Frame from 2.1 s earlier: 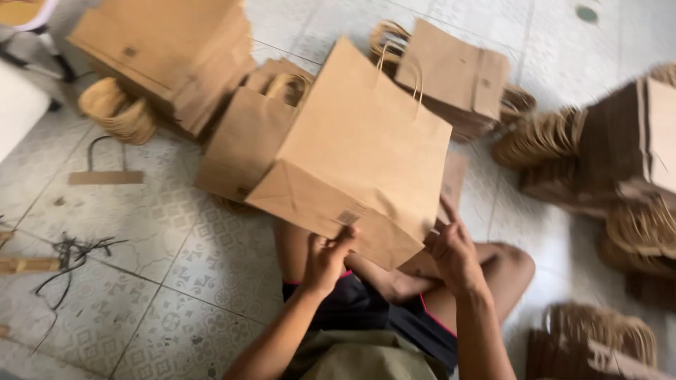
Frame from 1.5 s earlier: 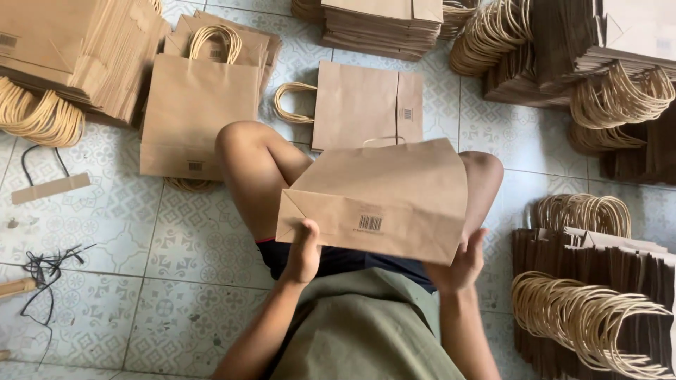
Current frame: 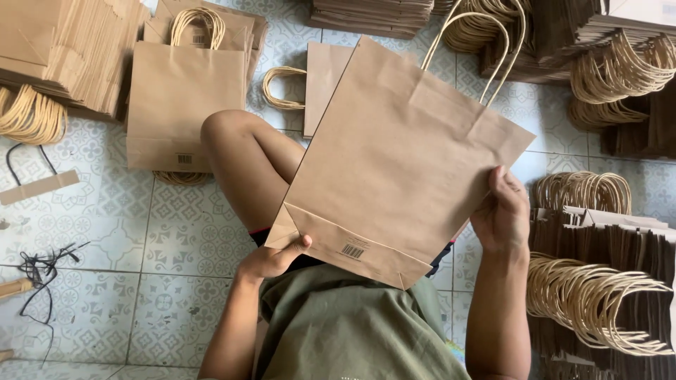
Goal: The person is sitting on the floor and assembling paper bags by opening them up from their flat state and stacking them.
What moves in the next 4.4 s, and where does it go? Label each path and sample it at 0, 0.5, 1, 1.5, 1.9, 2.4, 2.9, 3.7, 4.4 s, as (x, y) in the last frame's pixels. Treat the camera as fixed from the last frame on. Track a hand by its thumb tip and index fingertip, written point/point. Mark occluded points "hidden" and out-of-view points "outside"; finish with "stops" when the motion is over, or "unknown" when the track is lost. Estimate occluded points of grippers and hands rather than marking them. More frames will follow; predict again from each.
brown paper bag with handles: (399, 164) (411, 127) (386, 206) (380, 214) (381, 203) (377, 188) (374, 175) (386, 210) (390, 187)
left hand: (299, 244)/(311, 230) (292, 179)/(252, 147) (375, 204)/(383, 182) (372, 209)/(368, 204) (366, 206)/(367, 221) (346, 219)/(354, 224) (340, 243)/(351, 237) (369, 212)/(315, 200) (323, 210)/(302, 194)
right hand: (506, 178)/(492, 174) (562, 142)/(551, 127) (462, 223)/(449, 206) (426, 230)/(421, 208) (434, 194)/(419, 186) (424, 142)/(419, 150) (452, 99)/(456, 85) (423, 194)/(417, 193) (429, 218)/(462, 184)

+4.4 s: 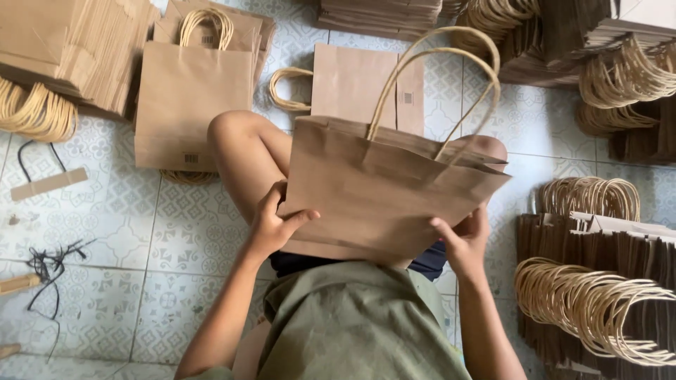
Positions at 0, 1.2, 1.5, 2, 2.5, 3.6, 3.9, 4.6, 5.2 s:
brown paper bag with handles: (389, 192) (419, 151) (386, 161) (364, 128) (359, 149) (410, 113) stops
brown paper bag with handles: (194, 107) (194, 107) (194, 107) (194, 107) (194, 107) (194, 107) (194, 107) (179, 119) (246, 63)
left hand: (322, 216)/(301, 200) (291, 139)/(295, 95) (347, 144)/(312, 120) (333, 67)/(299, 39) (323, 98)/(304, 96) (175, 141)/(178, 138) (179, 157)/(175, 173) (184, 163)/(175, 173) (235, 147)/(245, 156)
right hand: (428, 223)/(461, 189) (493, 123)/(509, 121) (472, 120)/(472, 118) (481, 68)/(482, 64) (403, 107)/(423, 96) (277, 68)/(274, 60) (227, 77)/(221, 55) (222, 72)/(224, 65) outside

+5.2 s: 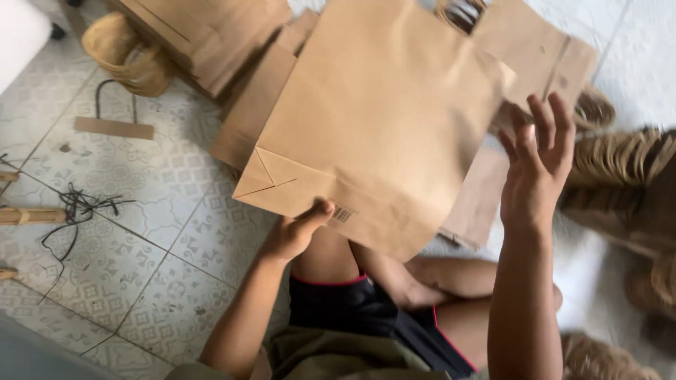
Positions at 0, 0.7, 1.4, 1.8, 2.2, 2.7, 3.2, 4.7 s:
brown paper bag with handles: (372, 127) (463, 267) (474, 285) (458, 288) (537, 298) (465, 300) (488, 353) outside
left hand: (328, 207)/(331, 216) (420, 314)/(444, 303) (385, 319)/(407, 315) (391, 324)/(419, 315) (408, 352)/(409, 345) (464, 337)/(478, 326) (502, 357)/(518, 357) outside
right hand: (525, 131)/(552, 98) (547, 378)/(540, 372) (486, 371)/(503, 360) outside (652, 375)/(632, 350) (528, 341)/(541, 330) outside/(562, 373) outside

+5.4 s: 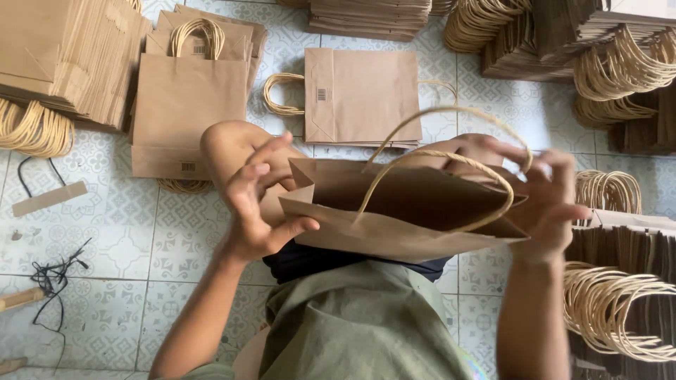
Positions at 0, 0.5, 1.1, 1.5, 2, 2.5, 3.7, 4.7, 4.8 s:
brown paper bag with handles: (401, 209) (397, 200) (399, 231) (452, 112) (383, 132) (361, 90) stops
left hand: (321, 229)/(267, 168) (323, 229)/(301, 186) (312, 221)/(310, 218) (288, 161)/(312, 134) (340, 150)/(317, 130) (320, 81)/(288, 67) (320, 99)/(307, 74) (178, 170)/(178, 174) (182, 166)/(176, 174)
right hand: (586, 205)/(537, 167) (439, 235)/(469, 207) (422, 237)/(439, 220) (517, 137)/(530, 126) (478, 119)/(469, 126) (446, 83)/(466, 74) (392, 103)/(417, 94) (218, 84)/(211, 54) (221, 85)/(216, 58)

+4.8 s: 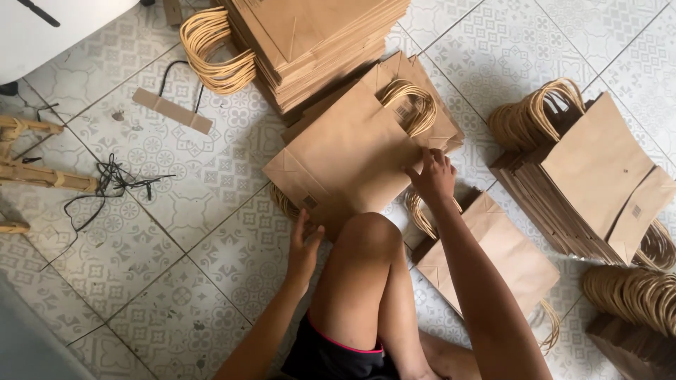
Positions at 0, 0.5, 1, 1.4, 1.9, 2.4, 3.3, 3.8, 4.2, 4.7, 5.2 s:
brown paper bag with handles: (343, 158) (344, 160) (387, 155) (450, 271) outside outside outside outside outside outside outside
left hand: (322, 226)/(303, 211) (323, 217)/(296, 208) (317, 243)/(301, 211) (412, 352)/(415, 317) outside outside outside outside outside outside outside
right hand: (404, 172)/(422, 149) (414, 170)/(423, 161) (548, 244)/(566, 249) outside outside outside outside outside outside outside outside

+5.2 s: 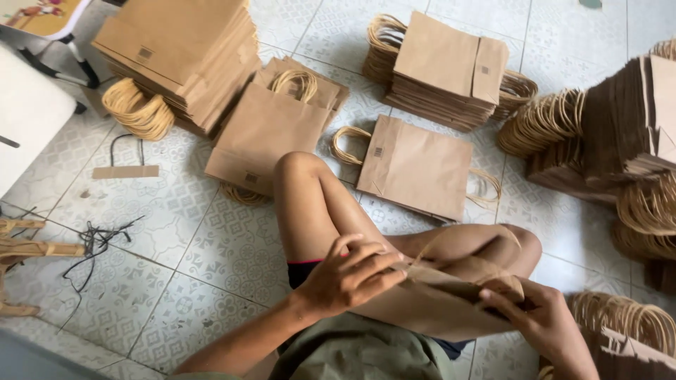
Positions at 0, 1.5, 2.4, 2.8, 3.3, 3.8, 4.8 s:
brown paper bag with handles: (438, 301) (435, 163) (433, 160) (431, 162) (434, 176) (435, 164) (405, 160)
left hand: (395, 274)/(404, 270) (401, 205)/(403, 203) (408, 173)/(413, 157) (389, 165)/(387, 122) (383, 169)/(384, 145) (369, 155)/(369, 155) (374, 152)/(361, 132)
right hand: (487, 300)/(486, 295) (479, 129)/(475, 118) (458, 148)/(458, 142) (474, 153)/(474, 150) (447, 209)/(452, 209) (462, 193)/(475, 178) (498, 175)/(498, 173)

